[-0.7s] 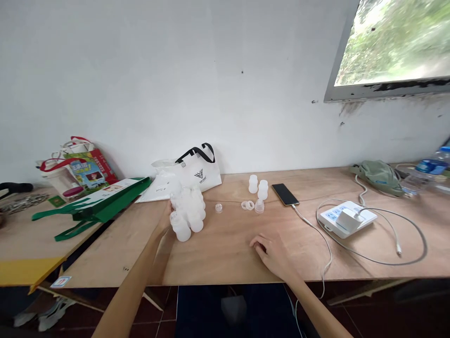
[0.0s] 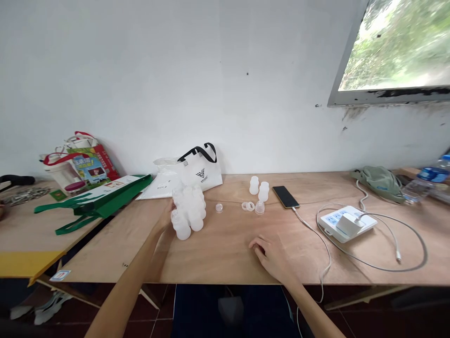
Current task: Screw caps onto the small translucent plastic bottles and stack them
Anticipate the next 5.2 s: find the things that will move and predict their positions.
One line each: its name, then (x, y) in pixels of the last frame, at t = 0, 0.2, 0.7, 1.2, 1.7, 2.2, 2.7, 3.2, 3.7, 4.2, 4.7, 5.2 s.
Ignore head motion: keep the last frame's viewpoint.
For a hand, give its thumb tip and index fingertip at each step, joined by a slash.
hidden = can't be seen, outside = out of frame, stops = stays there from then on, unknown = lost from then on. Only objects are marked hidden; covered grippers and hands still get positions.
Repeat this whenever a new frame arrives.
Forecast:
right hand: (258, 248)/(250, 251) (258, 248)/(250, 251) (258, 248)/(250, 251) (257, 247)/(250, 251) (254, 247)/(248, 246) (247, 249)/(238, 240) stops

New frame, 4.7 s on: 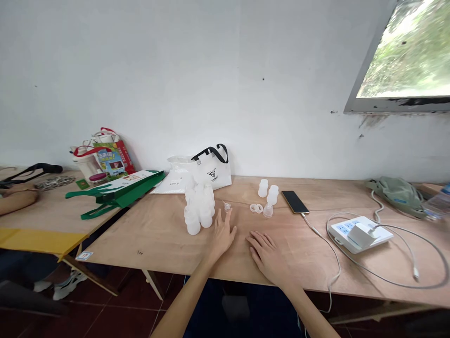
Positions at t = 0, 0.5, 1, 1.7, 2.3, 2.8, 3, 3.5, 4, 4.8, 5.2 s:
clear silicone nipple: (227, 207) (230, 215) (230, 232) (234, 239) stops
clear silicone nipple: (226, 205) (230, 210) hidden hidden hidden hidden hidden hidden hidden (235, 235) hidden
white screw ring: (253, 207) (253, 207) (253, 207) (253, 207) (253, 207) (253, 207) (253, 207) (253, 207) (254, 210) (252, 227) hidden
white screw ring: (259, 208) (259, 208) (259, 208) (259, 208) (259, 208) (259, 208) (259, 208) (259, 208) (259, 210) (256, 229) (254, 238)
left hand: (233, 228)/(231, 211) (230, 217)/(238, 218) (228, 230)/(235, 229) (237, 241)/(237, 239) (239, 244)/(238, 239) (238, 244)/(238, 238) (238, 244)/(238, 238) (246, 223)/(250, 217) (259, 215)/(259, 217) (256, 237)/(254, 233) (256, 250)/(252, 244)
right hand: (253, 248)/(246, 240) (253, 248)/(246, 240) (253, 248)/(246, 241) (253, 249)/(246, 241) (253, 250)/(246, 241) (253, 250)/(246, 240) (255, 245)/(249, 236) (255, 249)/(247, 244) (254, 249)/(247, 243) (271, 221)/(266, 212) (271, 185)/(269, 181)

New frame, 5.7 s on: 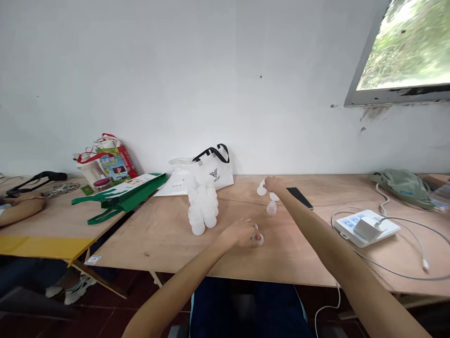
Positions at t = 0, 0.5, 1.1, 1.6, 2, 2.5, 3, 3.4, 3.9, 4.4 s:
open translucent bottle: (262, 188) (261, 196) (261, 218) stops
open translucent bottle: (274, 193) (265, 212) (266, 234) stops
clear dome cap: (271, 208) hidden hidden hidden hidden (278, 221) (277, 230) stops
clear dome cap: hidden hidden (272, 206) (272, 206) (273, 207) (273, 209) (273, 209) (273, 216) stops
left hand: (260, 244)/(257, 245) (256, 245)/(252, 243) (261, 245)/(254, 240) (256, 240)/(254, 240) (247, 222)/(244, 230) (229, 224)/(228, 234) (227, 227)/(227, 237) (228, 229)/(229, 235) stops
right hand: (263, 186)/(266, 182) (269, 205)/(266, 208) (271, 236)/(266, 229) unknown

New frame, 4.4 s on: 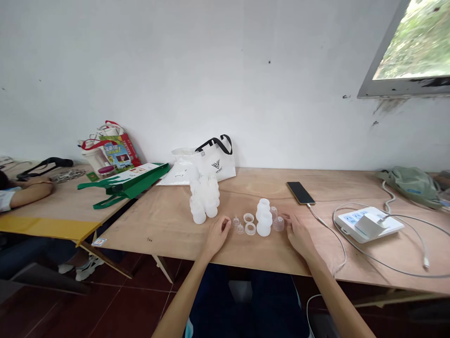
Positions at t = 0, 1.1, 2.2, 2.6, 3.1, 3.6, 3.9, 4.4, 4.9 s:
left hand: (231, 221)/(232, 226) (233, 225)/(240, 223) (236, 224)/(237, 231) (238, 226)/(240, 228) (242, 234)/(244, 227) (236, 225)/(239, 217) (240, 229)/(243, 223) (239, 228)/(238, 224) (246, 236)/(242, 234)
right hand: (289, 226)/(282, 216) (287, 226)/(281, 222) (257, 235)/(253, 228) (256, 237)/(252, 228) (254, 238)/(250, 230) (249, 239)/(250, 241) (250, 236)/(251, 240) stops

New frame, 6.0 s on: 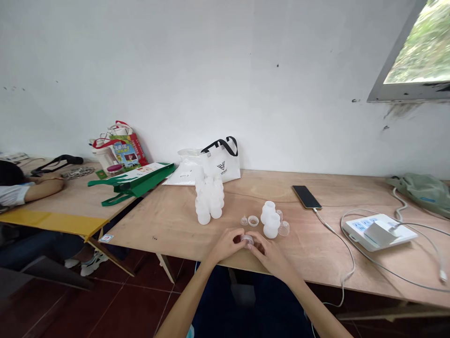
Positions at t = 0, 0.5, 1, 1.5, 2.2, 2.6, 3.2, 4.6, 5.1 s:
left hand: (247, 240)/(239, 246) (248, 234)/(246, 242) (248, 233)/(245, 229) (252, 240)/(255, 229) (249, 240)/(255, 232) (250, 240)/(255, 233) (249, 240)/(253, 235) stops
right hand: (248, 245)/(244, 237) (251, 240)/(248, 229) (253, 239)/(248, 230) (254, 235)/(250, 227) (254, 237)/(250, 227) (255, 236)/(250, 228) (255, 237)/(250, 227) (252, 240)/(248, 225) (252, 242)/(248, 224)

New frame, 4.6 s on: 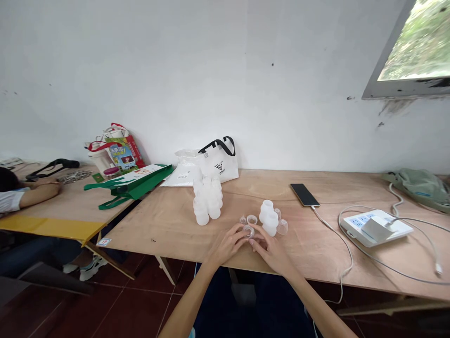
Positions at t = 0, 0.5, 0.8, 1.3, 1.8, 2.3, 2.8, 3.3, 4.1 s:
clear silicone nipple: (249, 232) (248, 232) (248, 232) (249, 232) (247, 236) (246, 235) (249, 241) (247, 239) (247, 235)
white screw ring: (249, 232) (248, 232) (248, 232) (249, 232) (247, 236) (246, 235) (249, 242) (247, 239) (248, 236)
left hand: (247, 239)/(253, 236) (245, 239)/(254, 237) (247, 239)/(253, 236) (246, 234)/(248, 231) (248, 231)/(248, 233) (249, 234)/(248, 235) (251, 237)/(242, 245) (248, 234)/(242, 242) (246, 234)/(244, 237)
right hand: (251, 240)/(246, 224) (251, 241)/(247, 223) (251, 240)/(247, 224) (252, 237)/(247, 227) (251, 239)/(245, 229) (251, 237)/(246, 231) (252, 238)/(244, 234) (251, 240)/(243, 233) (252, 238)/(246, 229)

